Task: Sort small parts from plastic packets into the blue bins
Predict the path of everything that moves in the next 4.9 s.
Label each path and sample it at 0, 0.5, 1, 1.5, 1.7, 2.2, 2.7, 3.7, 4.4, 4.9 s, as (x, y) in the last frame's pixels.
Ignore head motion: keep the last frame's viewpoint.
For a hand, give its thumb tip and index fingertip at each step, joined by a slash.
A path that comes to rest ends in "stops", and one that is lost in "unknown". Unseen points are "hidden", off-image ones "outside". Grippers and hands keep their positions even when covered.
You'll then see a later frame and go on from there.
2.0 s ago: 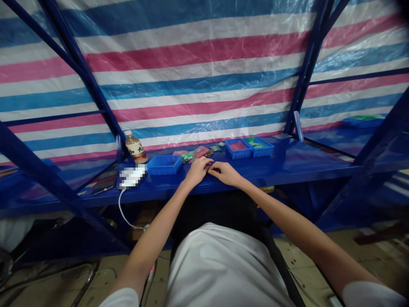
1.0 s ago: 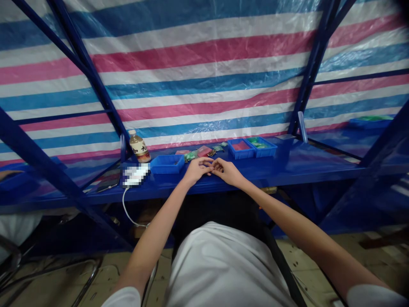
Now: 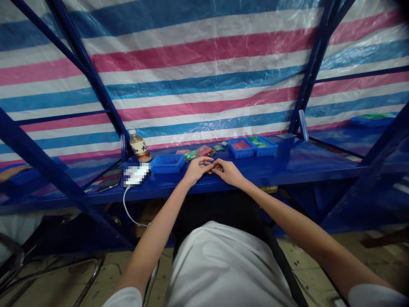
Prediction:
small dark part: (213, 165) (213, 165) (213, 165) (213, 165) (213, 165) (212, 165) (212, 164) (208, 160) (178, 156) hidden
left hand: (216, 166)/(214, 160) (216, 167)/(214, 163) (216, 166)/(215, 163) (216, 166)/(216, 164) (215, 167)/(216, 165) (216, 166)/(217, 165) (214, 167)/(215, 164) (210, 162)/(210, 160) (180, 155)/(182, 154) (179, 157)/(179, 158)

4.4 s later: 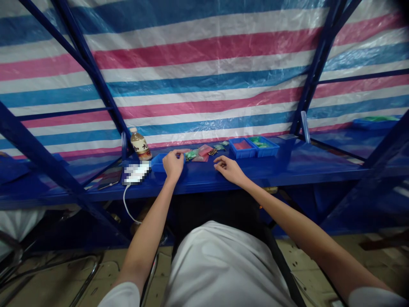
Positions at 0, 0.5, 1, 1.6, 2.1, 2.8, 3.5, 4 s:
left hand: (181, 154)/(183, 153) (179, 156)/(180, 156) (190, 153)/(191, 147) (220, 148)/(210, 141) (221, 152)/(218, 149) (202, 145)/(197, 145) (206, 144)/(203, 144) (208, 143)/(201, 141)
right hand: (216, 166)/(214, 163) (215, 166)/(214, 167) (227, 158)/(221, 154) (223, 163)/(218, 160) (222, 164)/(217, 164) (213, 144)/(214, 143) (212, 142)/(211, 148) (211, 141)/(211, 142)

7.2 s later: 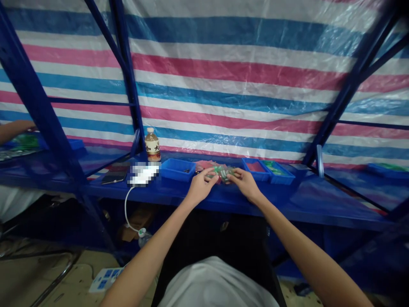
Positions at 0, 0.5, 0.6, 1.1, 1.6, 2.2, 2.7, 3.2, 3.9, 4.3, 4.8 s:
small green plastic packet: (222, 174) (224, 187) (224, 187) (231, 182) (271, 166) hidden hidden hidden hidden hidden hidden
small dark part: hidden hidden hidden hidden hidden hidden hidden hidden (229, 192) (226, 193) (220, 184)
left hand: (218, 178)/(217, 170) (223, 188)/(217, 188) (223, 188)/(218, 189) (224, 187)/(221, 187) (220, 183)/(222, 187) (221, 183)/(222, 188) (220, 184)/(221, 188) (222, 185)/(222, 189) (227, 195)/(224, 190) (227, 195)/(224, 193) (220, 183)/(218, 183)
right hand: (228, 175)/(226, 173) (228, 189)/(226, 187) (229, 189)/(226, 187) (239, 180)/(235, 178) (275, 173)/(273, 172) (237, 184)/(233, 177) (239, 186)/(236, 186) (239, 187)/(234, 186) (231, 191)/(228, 190) stops

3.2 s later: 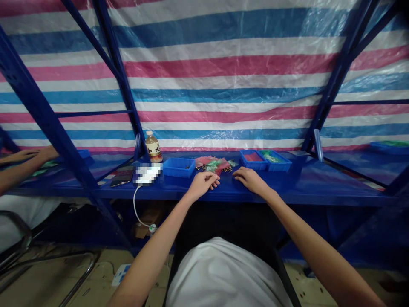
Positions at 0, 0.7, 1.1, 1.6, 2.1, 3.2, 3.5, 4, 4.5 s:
small dark part: hidden (226, 182) (223, 183) (217, 175) hidden hidden hidden hidden hidden
left hand: (218, 176)/(220, 180) (224, 184)/(222, 181) (224, 185)/(222, 183) (217, 174)/(216, 175) (183, 164)/(181, 166) (220, 178)/(223, 167) (220, 177)/(223, 172) (219, 177)/(222, 174) (218, 177)/(221, 175)
right hand: (237, 176)/(232, 177) (228, 180)/(226, 180) (225, 183)/(224, 182) (226, 181)/(224, 181) (226, 179)/(224, 181) (230, 176)/(227, 175) (231, 178)/(228, 171) (228, 178)/(225, 170) (233, 177)/(229, 177)

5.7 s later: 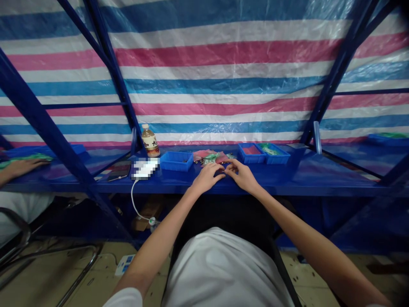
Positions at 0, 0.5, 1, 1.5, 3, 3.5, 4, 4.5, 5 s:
small dark part: (225, 171) (224, 173) (220, 171) (217, 168) hidden hidden hidden hidden hidden
small dark part: hidden hidden hidden hidden hidden hidden (234, 170) (222, 171) (219, 174)
left hand: (225, 176)/(226, 171) (224, 175)/(224, 175) (220, 170)/(220, 173) (217, 166)/(217, 171) (157, 157)/(159, 153) (189, 158)/(192, 156) (194, 159)/(197, 156) (223, 176)/(222, 171) (220, 174)/(220, 176)
right hand: (228, 170)/(224, 162) (225, 173)/(222, 164) (224, 173)/(221, 168) (224, 175)/(220, 170) (230, 167)/(227, 161) (230, 171)/(229, 168) (234, 170)/(234, 171) (223, 172)/(221, 171) (222, 174)/(220, 172)

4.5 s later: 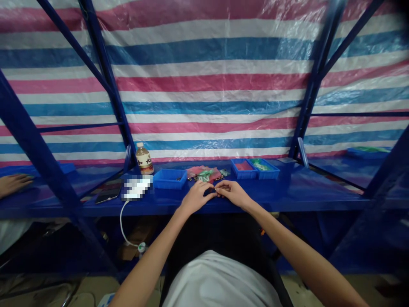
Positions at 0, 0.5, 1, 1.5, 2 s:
small dark part: (215, 189) (213, 192) (212, 191) (205, 183) (177, 172)
left hand: (216, 194)/(216, 189) (214, 193)/(214, 194) (211, 189)/(212, 192) (205, 183)/(206, 184) (178, 171)/(179, 173)

